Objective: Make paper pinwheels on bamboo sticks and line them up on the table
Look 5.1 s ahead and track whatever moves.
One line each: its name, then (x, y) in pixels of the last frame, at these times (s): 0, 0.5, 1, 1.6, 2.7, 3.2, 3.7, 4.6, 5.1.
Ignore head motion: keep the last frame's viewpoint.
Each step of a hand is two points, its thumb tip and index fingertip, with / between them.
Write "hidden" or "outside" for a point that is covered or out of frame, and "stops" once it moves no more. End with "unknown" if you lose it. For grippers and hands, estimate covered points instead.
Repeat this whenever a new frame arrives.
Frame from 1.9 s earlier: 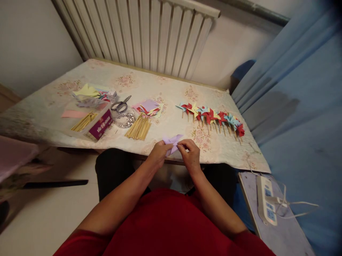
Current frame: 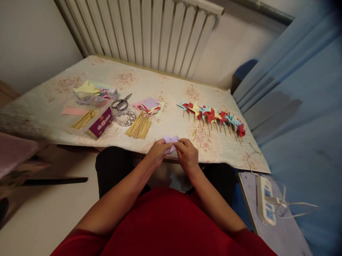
lavender paper pinwheel: (171, 144) (170, 143) (175, 144) (172, 138) hidden hidden (154, 137) (174, 133) (182, 137)
right hand: (178, 146)/(172, 144) (177, 147)/(171, 144) (180, 142)/(178, 144) (172, 140)/(175, 142) (124, 117)/(124, 117) (125, 118)/(125, 118) (124, 112)/(122, 114) (181, 136)/(178, 139) (196, 139)/(194, 141)

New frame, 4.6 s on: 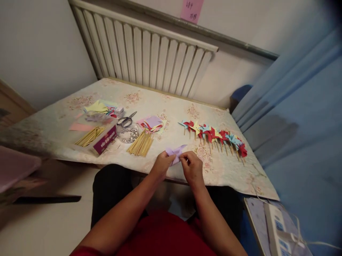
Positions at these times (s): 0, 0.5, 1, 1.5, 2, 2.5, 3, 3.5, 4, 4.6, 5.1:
lavender paper pinwheel: (176, 154) (184, 158) (184, 160) (184, 161) (182, 161) stops
small metal pin: hidden (197, 159) (193, 161) (185, 164) (184, 165) stops
left hand: (178, 155)/(178, 153) (184, 160)/(184, 158) (184, 161)/(184, 158) (189, 163)/(189, 161) (187, 164)/(187, 162) (186, 164)/(184, 163) (186, 163)/(185, 162) (185, 164)/(184, 163) stops
right hand: (183, 157)/(181, 160) (198, 161)/(197, 163) (195, 162)/(194, 165) (188, 164)/(186, 168) (186, 164)/(187, 169) (188, 165)/(185, 167) (187, 165)/(184, 168) (184, 165)/(183, 168) (187, 164)/(186, 166) (186, 164)/(185, 167) (185, 165)/(184, 168)

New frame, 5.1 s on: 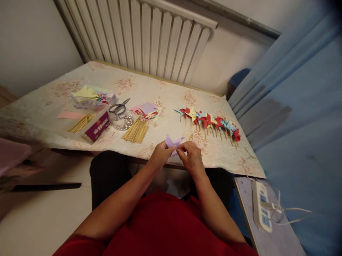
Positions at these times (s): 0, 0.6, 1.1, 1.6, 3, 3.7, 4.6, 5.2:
left hand: (176, 148)/(177, 146) (174, 149)/(172, 151) (172, 148)/(170, 151) (170, 147)/(168, 151) (167, 148)/(167, 150) (169, 147)/(169, 147) stops

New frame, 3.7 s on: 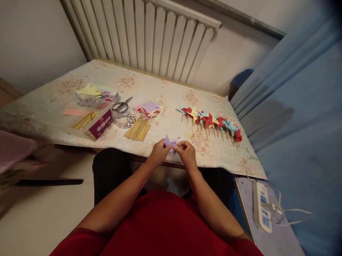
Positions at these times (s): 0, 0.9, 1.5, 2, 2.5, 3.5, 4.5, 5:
lavender paper pinwheel: (170, 144) (173, 144) (172, 145) (172, 145) (173, 146) (174, 147) (182, 147) (183, 147)
left hand: (171, 146)/(171, 146) (172, 146)/(173, 143) (172, 147)/(173, 144) (172, 147)/(172, 145) (174, 148)/(173, 145) (174, 149)/(173, 148) (147, 132)/(147, 133) (146, 133)/(146, 134)
right hand: (174, 146)/(177, 146) (173, 147)/(177, 149) (173, 148)/(175, 148) (173, 147)/(174, 147) (174, 147)/(176, 149) (176, 147)/(179, 149) (185, 147)/(188, 150) (185, 148)/(187, 150)

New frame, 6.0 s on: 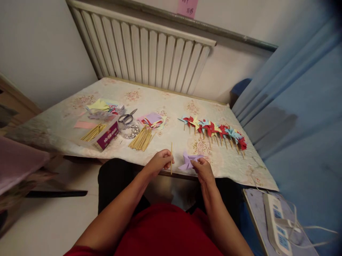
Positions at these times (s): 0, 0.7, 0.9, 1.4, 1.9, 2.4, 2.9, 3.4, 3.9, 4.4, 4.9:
bamboo stick: (172, 159) (175, 159) (175, 160) (175, 160) (174, 160) (173, 159) (174, 159) (171, 160) (167, 147) (165, 140) (166, 141)
left hand: (173, 158)/(171, 159) (179, 161)/(175, 159) (179, 162)/(174, 160) (178, 162)/(173, 160) (178, 161)/(172, 160) (178, 161)/(172, 160) (178, 161)/(172, 160) (176, 159)/(174, 156) (170, 144)/(167, 146) (170, 134)/(164, 138) (170, 134)/(164, 139)

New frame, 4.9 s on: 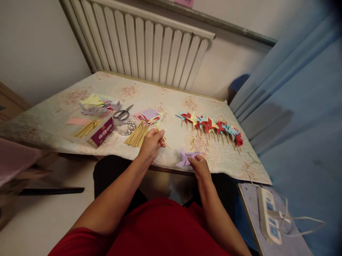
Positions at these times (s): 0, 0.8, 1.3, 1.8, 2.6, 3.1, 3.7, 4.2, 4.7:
lavender paper pinwheel: (187, 158) (186, 155) (184, 156) (177, 153) stops
bamboo stick: (162, 137) (167, 147) (166, 149) (173, 145) hidden hidden hidden hidden hidden
left hand: (166, 130)/(160, 135) (172, 146)/(171, 143) (172, 143)/(172, 143) (175, 149)/(174, 146) (179, 152)/(178, 148) (179, 152)/(178, 150) (179, 151)/(177, 151) (177, 153)/(177, 152) (173, 153)/(178, 151)
right hand: (188, 157)/(191, 159) (188, 155)/(190, 155) (186, 156)/(188, 154) (181, 153)/(182, 153) (182, 152)/(181, 152) (182, 152)/(180, 153) (181, 152)/(180, 153) (180, 152)/(180, 154) (179, 151)/(180, 150)

